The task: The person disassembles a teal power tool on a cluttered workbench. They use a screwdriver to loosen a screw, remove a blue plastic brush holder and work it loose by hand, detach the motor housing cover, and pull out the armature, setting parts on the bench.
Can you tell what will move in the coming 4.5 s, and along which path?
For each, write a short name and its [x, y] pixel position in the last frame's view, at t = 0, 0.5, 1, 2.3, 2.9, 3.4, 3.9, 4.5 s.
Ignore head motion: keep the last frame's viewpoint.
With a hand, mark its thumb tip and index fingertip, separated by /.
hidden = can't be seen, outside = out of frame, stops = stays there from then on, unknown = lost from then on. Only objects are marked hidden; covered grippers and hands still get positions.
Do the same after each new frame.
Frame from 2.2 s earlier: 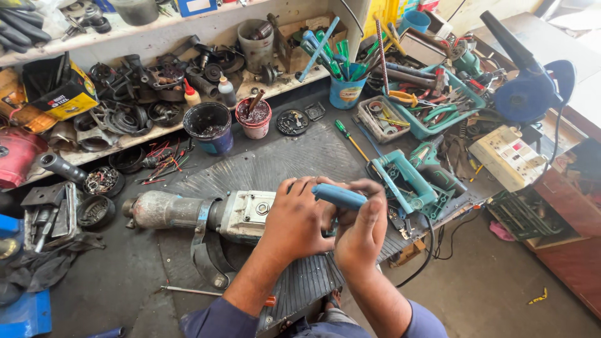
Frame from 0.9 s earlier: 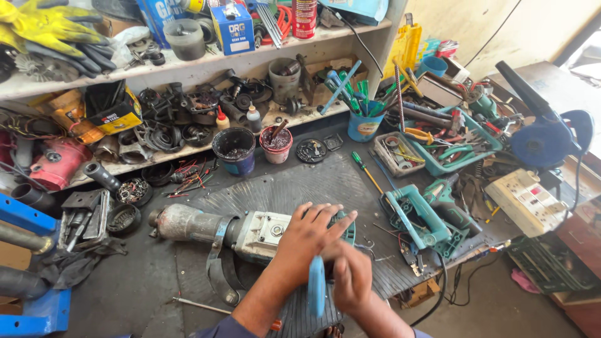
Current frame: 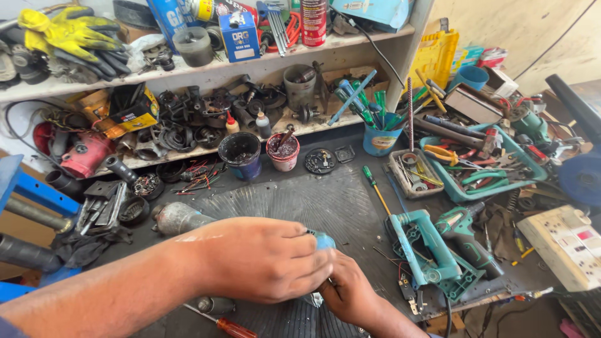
blue T-handle hex key: [324, 244] [283, 270] [278, 279] [258, 245] [257, 239] [241, 245] [248, 229] [245, 224]
teal and silver demolition hammer: [239, 249] [232, 246] [224, 244] [213, 226] stops
left hand: [297, 278]/[324, 262] [298, 252]/[319, 236] [272, 289]/[253, 251] [245, 259]/[259, 215] [235, 283]/[250, 243] [219, 252]/[248, 214] [255, 226]/[230, 214] [250, 244]/[209, 171]
right hand: [313, 279]/[315, 276] [286, 282]/[288, 279] [281, 283]/[280, 278] [269, 215]/[257, 220] [264, 223]/[261, 245] [247, 267]/[246, 242] [253, 258]/[251, 242] [250, 257]/[246, 238]

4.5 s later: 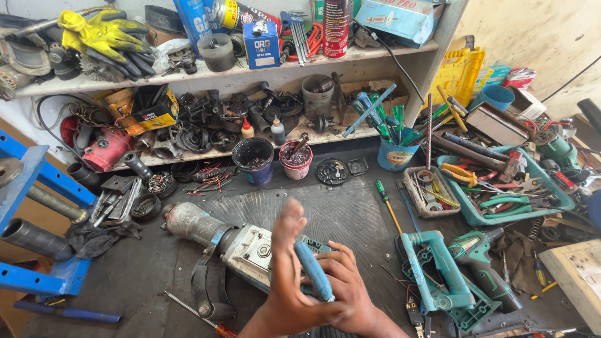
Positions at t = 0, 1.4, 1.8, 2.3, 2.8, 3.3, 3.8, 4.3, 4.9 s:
blue T-handle hex key: [314, 270] [319, 262] [309, 255] [297, 260] [285, 264] [290, 269] [293, 256] [301, 247] [303, 243]
left hand: [342, 310]/[292, 219] [340, 267]/[357, 253] [306, 252]/[302, 198] [335, 255]/[344, 228] [309, 232]/[322, 251] [308, 269]/[277, 265] [299, 260]/[313, 259] [305, 259]/[314, 264] [307, 266]/[308, 269]
right hand: [306, 299]/[303, 278] [304, 292]/[305, 259] [301, 290]/[303, 268] [306, 277]/[308, 257] [291, 282]/[299, 275] [303, 284]/[301, 280] [302, 278]/[301, 271] [288, 301]/[315, 237] [317, 220]/[321, 199]

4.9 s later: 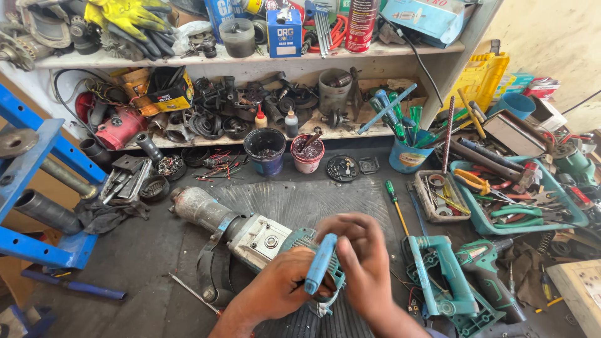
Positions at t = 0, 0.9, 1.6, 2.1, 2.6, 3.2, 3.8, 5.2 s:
blue T-handle hex key: [320, 263] [326, 258] [348, 267] [363, 256] [365, 242] [367, 236] [358, 243] [329, 236]
teal and silver demolition hammer: [260, 243] [256, 243] [258, 244] [261, 242] [265, 236] [270, 228] stops
left hand: [322, 287]/[323, 291] [327, 291]/[329, 282] [338, 293]/[336, 286] [353, 280]/[352, 275] [359, 269]/[356, 261] [354, 264]/[352, 255] [351, 269]/[346, 255] [331, 274]/[335, 258]
right hand: [340, 242]/[343, 217] [301, 290]/[335, 255] [318, 286]/[359, 253] [345, 283]/[376, 261] [344, 262]/[373, 238] [354, 253]/[390, 227] [341, 252]/[374, 232] [328, 253]/[325, 239]

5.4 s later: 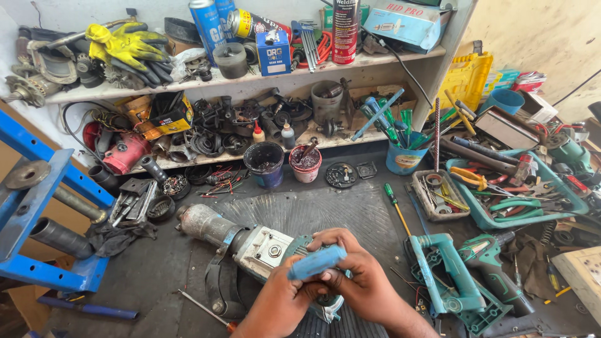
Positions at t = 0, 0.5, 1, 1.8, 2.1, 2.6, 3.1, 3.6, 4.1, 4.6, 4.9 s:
blue T-handle hex key: [317, 262] [317, 270] [330, 266] [368, 244] [332, 280] [381, 216] [354, 170] [315, 194] [302, 213] hidden hidden
teal and silver demolition hammer: [263, 253] [263, 253] [263, 253] [262, 252] [261, 251] [257, 249] [259, 242] [253, 238] [259, 236] stops
left hand: [323, 285]/[318, 266] [320, 291]/[326, 282] [325, 294]/[331, 273] [329, 314]/[322, 296] [311, 286]/[307, 265] [305, 253]/[294, 232] [304, 256]/[303, 229] [301, 261]/[299, 225] [310, 248]/[308, 232] [319, 231]/[316, 212] [324, 241]/[320, 225]
right hand: [318, 277]/[313, 269] [316, 286]/[302, 279] [321, 287]/[307, 283] [360, 257]/[352, 249] [323, 285]/[315, 265] [354, 204]/[352, 200] [348, 176]/[353, 176] [311, 212]/[299, 213] [300, 226]/[291, 217] [271, 229]/[272, 187] [269, 199]/[286, 203]

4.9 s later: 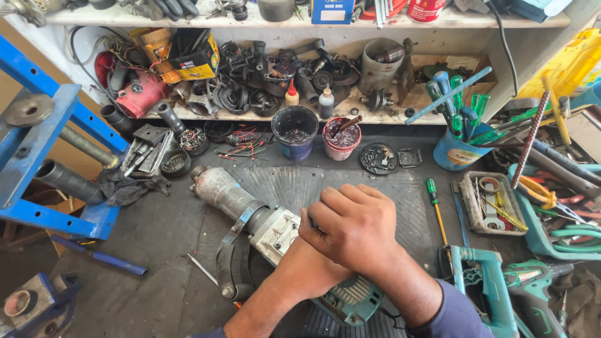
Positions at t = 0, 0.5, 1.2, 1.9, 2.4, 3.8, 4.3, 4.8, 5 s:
blue T-handle hex key: hidden hidden [341, 198] [361, 187] [379, 197] [363, 198] stops
teal and silver demolition hammer: [281, 238] [279, 240] [282, 235] [289, 238] [295, 235] [300, 239] stops
left hand: [358, 262]/[355, 237] [361, 269]/[341, 242] [345, 226]/[347, 223] [352, 215]/[357, 207] [362, 222]/[367, 215] [360, 232]/[362, 215] [359, 231]/[360, 217] [355, 232]/[360, 225] [357, 232]/[354, 228]
right hand: [302, 212]/[325, 223] [343, 245]/[359, 226] [341, 218]/[332, 198] [349, 211]/[355, 200] [366, 213]/[368, 210] [353, 218]/[353, 216] [353, 222]/[360, 215] [355, 222]/[351, 215] [349, 226]/[357, 219]

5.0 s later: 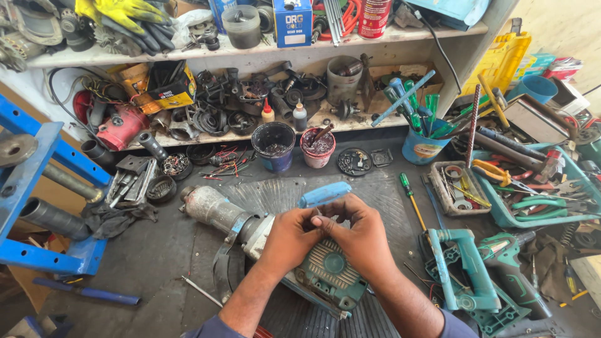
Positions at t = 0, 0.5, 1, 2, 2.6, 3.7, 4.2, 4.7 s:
blue T-handle hex key: [325, 195] [324, 192] [322, 192] [330, 191] [341, 191] [334, 201] [363, 164] [356, 155]
left hand: [327, 228]/[324, 224] [323, 226]/[328, 218] [329, 235]/[333, 220] [326, 232]/[319, 222] [323, 229]/[319, 227] [317, 213]/[321, 210] outside/[322, 320] outside/[282, 335]
right hand: [317, 222]/[324, 214] [324, 214]/[316, 205] [323, 214]/[321, 207] [326, 213]/[318, 201] [333, 212]/[325, 200] [329, 222]/[330, 208] [358, 174]/[363, 183] [354, 173]/[346, 173]

